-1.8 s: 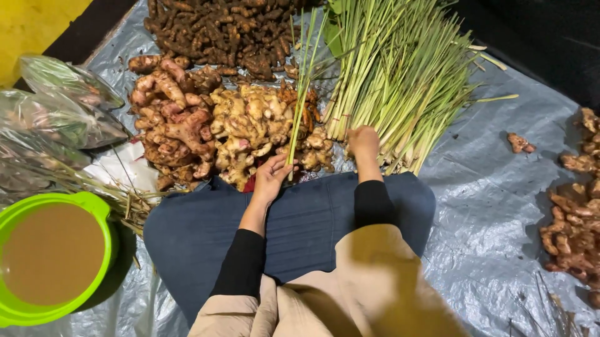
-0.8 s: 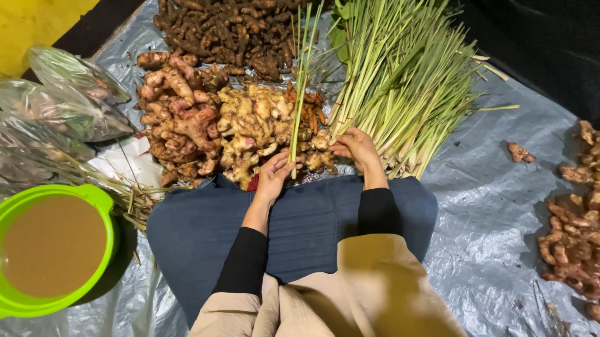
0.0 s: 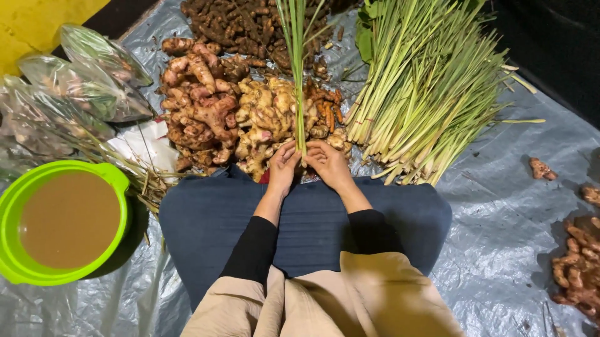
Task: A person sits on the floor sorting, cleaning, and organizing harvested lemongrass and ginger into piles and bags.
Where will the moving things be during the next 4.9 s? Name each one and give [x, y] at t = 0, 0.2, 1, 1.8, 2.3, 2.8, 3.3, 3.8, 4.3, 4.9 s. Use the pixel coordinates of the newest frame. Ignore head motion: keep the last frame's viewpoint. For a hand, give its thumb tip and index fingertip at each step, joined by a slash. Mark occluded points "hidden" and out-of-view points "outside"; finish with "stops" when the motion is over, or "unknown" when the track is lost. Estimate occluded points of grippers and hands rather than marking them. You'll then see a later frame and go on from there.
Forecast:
lemongrass bunch: [299, 89] [298, 84] [265, 84] [251, 94] [243, 151] [226, 175] [228, 180] [228, 181] [228, 182] [232, 188]
left hand: [299, 151]/[296, 140] [297, 150]/[296, 140] [301, 145]/[300, 134] [308, 152]/[305, 149] [301, 148]/[302, 135] [287, 144]/[284, 140] [290, 147]/[282, 144] [288, 146]/[283, 140] [291, 148]/[282, 144] [296, 144]/[288, 145]
right hand: [304, 160]/[307, 144] [303, 158]/[305, 146] [306, 149]/[305, 130] [312, 145]/[305, 139] [318, 142]/[317, 130] [311, 175]/[308, 174] [309, 167]/[311, 169] [305, 163]/[306, 163] [304, 162]/[304, 158] [322, 133]/[317, 127]

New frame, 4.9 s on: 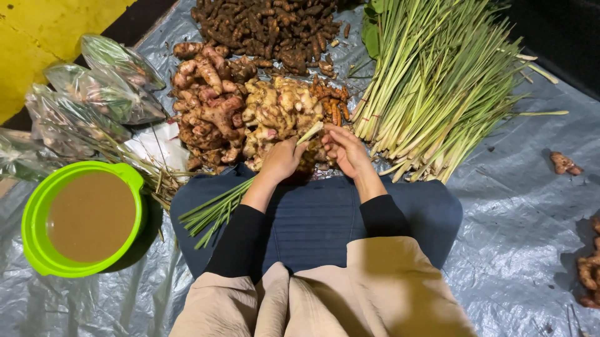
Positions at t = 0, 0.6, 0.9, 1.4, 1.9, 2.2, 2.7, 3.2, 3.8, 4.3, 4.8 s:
lemongrass bunch: [244, 188] [239, 193] [238, 192] [241, 192] [249, 196] [255, 196] [255, 197] [253, 198] [247, 193] [249, 191] [246, 202]
left hand: [305, 144]/[298, 145] [311, 148]/[308, 146] [310, 148]/[306, 152] [307, 141]/[301, 147] [308, 153]/[313, 171] [313, 151]/[315, 176] [310, 155]/[315, 168] [312, 164]/[307, 156] [309, 159]/[304, 162] [307, 149]/[302, 148] [296, 138]/[293, 135]
right hand: [332, 132]/[327, 126] [324, 141]/[324, 124] [332, 134]/[333, 121] [339, 130]/[345, 128] [323, 151]/[325, 133] [326, 148]/[329, 132] [346, 129]/[342, 126] [343, 128]/[343, 131] [318, 150]/[321, 130] [322, 145]/[320, 142] [327, 160]/[322, 160]

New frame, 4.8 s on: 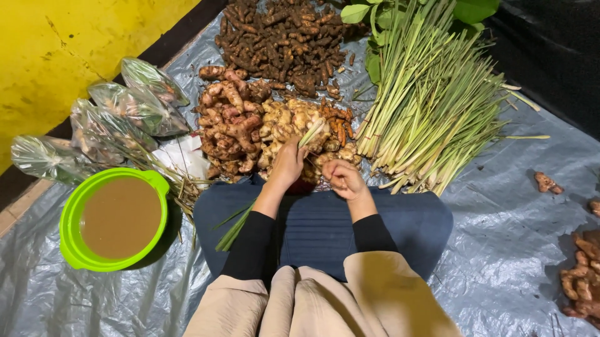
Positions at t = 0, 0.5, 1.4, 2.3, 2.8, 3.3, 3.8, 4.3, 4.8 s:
lemongrass bunch: [257, 204] [266, 186] [259, 158] [296, 94] [330, 89] [404, 83] [403, 103] stops
left hand: [305, 147]/[303, 144] [311, 153]/[310, 147] [313, 175]/[313, 159] [325, 146]/[317, 132] [334, 148]/[327, 133] [331, 150]/[330, 137] [312, 160]/[312, 153] [299, 171]/[299, 168] [300, 165]/[300, 162]
right hand: [333, 169]/[328, 168] [355, 138]/[336, 129] [326, 156]/[323, 155] [329, 165]/[324, 159] [335, 164]/[329, 158] [369, 147]/[373, 139] [377, 148]/[387, 144] [363, 142]/[363, 141] [379, 144]/[380, 145]

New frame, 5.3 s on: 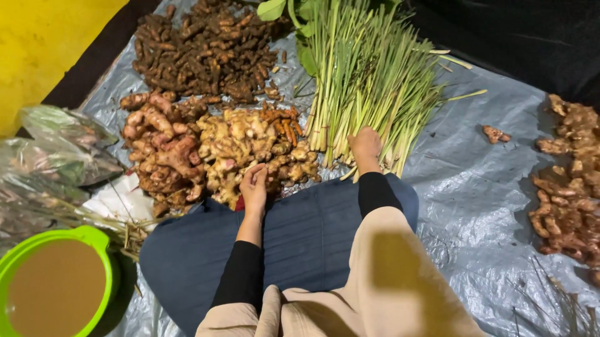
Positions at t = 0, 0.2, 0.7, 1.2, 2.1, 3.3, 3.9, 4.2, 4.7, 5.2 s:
lemongrass bunch: hidden hidden [349, 109] [293, 103] [296, 97] [302, 107] [306, 105] [300, 105] [286, 104] [283, 104]
left hand: [264, 169]/[263, 165] [267, 167]/[266, 162] [284, 165]/[284, 159] [292, 169]/[288, 159] [295, 156]/[299, 149] [299, 164]/[296, 152] [301, 166]/[298, 152] [298, 165]/[294, 152] [289, 163]/[285, 151] [282, 162]/[280, 151]
right hand: [349, 137]/[362, 138] [347, 138]/[359, 141] [322, 140]/[328, 137] [288, 179]/[290, 174] [356, 150]/[361, 155] [346, 142]/[347, 142] [347, 151]/[350, 156] [336, 145]/[336, 150] [307, 163]/[307, 160] [288, 169]/[289, 163]

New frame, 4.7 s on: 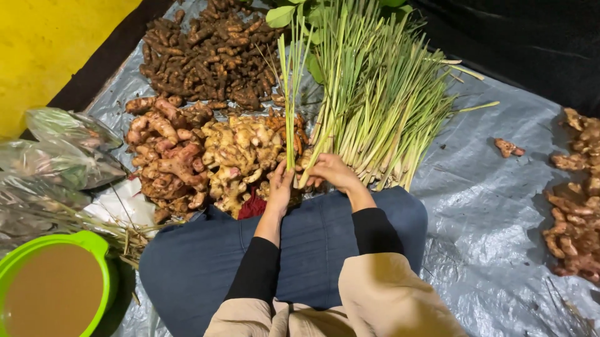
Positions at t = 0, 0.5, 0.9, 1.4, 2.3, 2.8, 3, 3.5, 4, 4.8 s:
lemongrass bunch: [290, 110] [287, 111] [271, 109] [226, 120] [193, 166] [178, 178] [177, 180] [177, 181] [179, 183] [185, 180]
left hand: [290, 169]/[287, 157] [284, 168]/[282, 157] [282, 167]/[280, 156] [266, 170]/[268, 160] [253, 172]/[261, 170] [242, 174]/[243, 171] [240, 175]/[241, 170] [240, 177]/[244, 177] [241, 179]/[244, 180] [244, 179]/[249, 179]
right hand: [308, 171]/[308, 168] [289, 176]/[290, 169] [287, 171]/[296, 164] [279, 172]/[273, 164] [288, 167]/[283, 170] [284, 193]/[286, 195] [280, 193]/[282, 194] [273, 185]/[274, 180] [280, 172]/[280, 169] [263, 192]/[265, 165]

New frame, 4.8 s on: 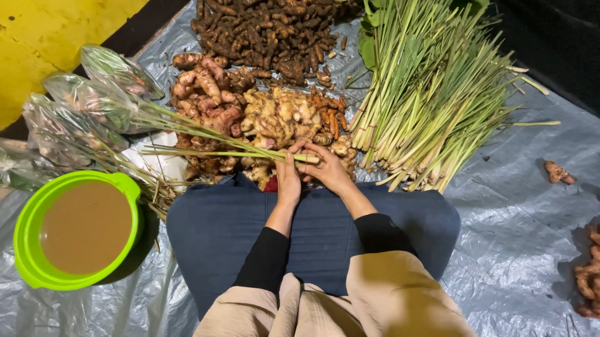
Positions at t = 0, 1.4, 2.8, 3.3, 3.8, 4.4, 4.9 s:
lemongrass bunch: [230, 143] [228, 171] [270, 211] [284, 209] [280, 216] [281, 206] [280, 210]
left hand: [286, 152]/[291, 153] [312, 162]/[308, 156] [305, 142]/[309, 144] [304, 140]/[312, 145] [321, 158]/[322, 155] [313, 150]/[313, 150] [315, 151]/[318, 154]
right hand: [301, 170]/[307, 143] [322, 155]/[319, 142] [334, 157]/[319, 156] [347, 132]/[334, 130] [331, 140]/[327, 135] [320, 151]/[318, 142] [331, 136]/[332, 120]

